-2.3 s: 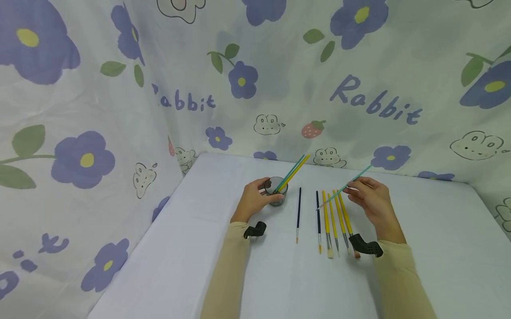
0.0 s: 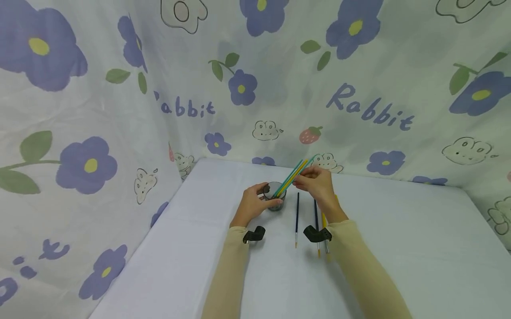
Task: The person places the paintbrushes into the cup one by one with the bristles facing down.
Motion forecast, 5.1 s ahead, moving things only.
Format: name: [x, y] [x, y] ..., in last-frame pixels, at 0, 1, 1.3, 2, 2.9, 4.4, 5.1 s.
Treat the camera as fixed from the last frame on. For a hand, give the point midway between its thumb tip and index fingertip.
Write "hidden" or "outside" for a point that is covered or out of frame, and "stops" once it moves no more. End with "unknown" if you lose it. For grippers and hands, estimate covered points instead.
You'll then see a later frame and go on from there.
thick yellow paintbrush with brown bristles: [344, 221] [344, 221] [344, 221] [344, 221] [346, 225] [351, 219] [347, 206]
right hand: [290, 176] [300, 175] [313, 172] [340, 192] [336, 208] [343, 209] [346, 195]

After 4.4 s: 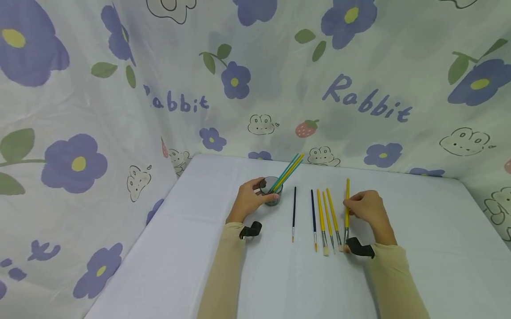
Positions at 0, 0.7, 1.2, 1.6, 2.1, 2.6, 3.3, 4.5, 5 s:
thick yellow paintbrush with brown bristles: [347, 214] [344, 202] [335, 191] [326, 181] [317, 173] [308, 169] [299, 170] [291, 174] [289, 176]
right hand: [340, 204] [343, 190] [335, 182] [326, 173] [318, 167] [309, 162] [298, 164] [287, 171] [294, 170]

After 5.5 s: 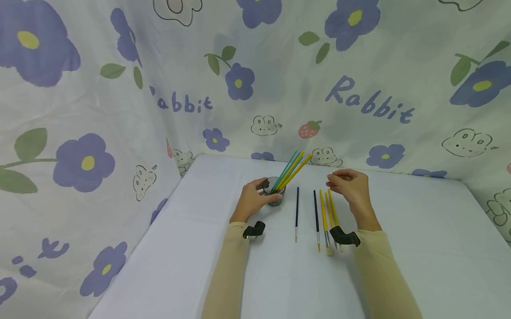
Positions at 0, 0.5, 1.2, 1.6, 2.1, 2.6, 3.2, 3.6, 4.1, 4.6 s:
yellow paintbrush with pale bristles: [335, 219] [335, 219] [335, 219] [335, 219] [336, 220] [339, 220] [343, 215] [342, 211] [339, 202] [335, 192]
right hand: [323, 176] [332, 185] [331, 196] [329, 201] [327, 208] [328, 212] [334, 206] [337, 199] [336, 192] [333, 185]

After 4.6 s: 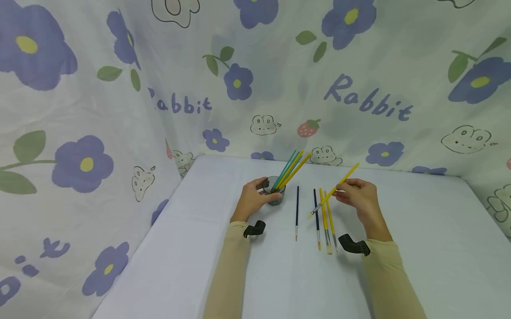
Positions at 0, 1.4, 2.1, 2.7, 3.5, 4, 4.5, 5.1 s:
yellow paintbrush with pale bristles: [333, 191] [320, 171] [307, 168] [300, 171] [294, 173] [292, 176] stops
right hand: [332, 184] [317, 168] [304, 165] [297, 167] [291, 171] [292, 173] [311, 177] [325, 188]

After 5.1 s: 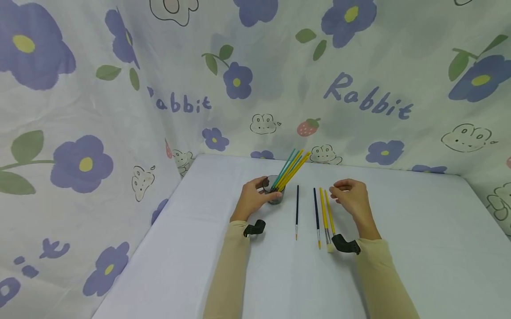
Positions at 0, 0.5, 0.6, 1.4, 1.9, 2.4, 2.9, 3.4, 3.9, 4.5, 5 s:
thin yellow paintbrush: [331, 219] [331, 219] [331, 219] [332, 219] [335, 220] [337, 218] [336, 212] [336, 202] [333, 193] [326, 181] [321, 173]
right hand: [325, 187] [328, 193] [328, 195] [323, 206] [325, 210] [327, 209] [332, 198] [336, 190] [335, 184] [328, 174] [321, 167]

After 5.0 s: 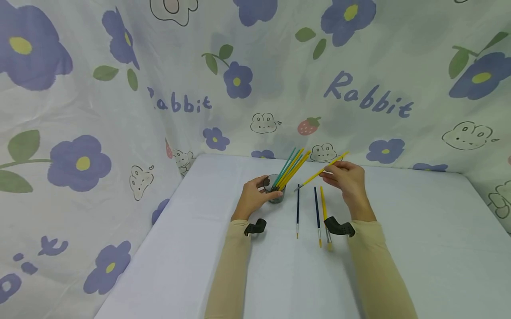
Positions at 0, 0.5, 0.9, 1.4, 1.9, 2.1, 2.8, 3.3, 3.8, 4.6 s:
thin yellow paintbrush: [321, 172] [314, 167] [310, 165] [304, 163] [297, 168] [294, 172] [292, 176] stops
right hand: [321, 166] [314, 162] [310, 159] [302, 157] [295, 162] [292, 166] [304, 162] [317, 167] [324, 178] [325, 188]

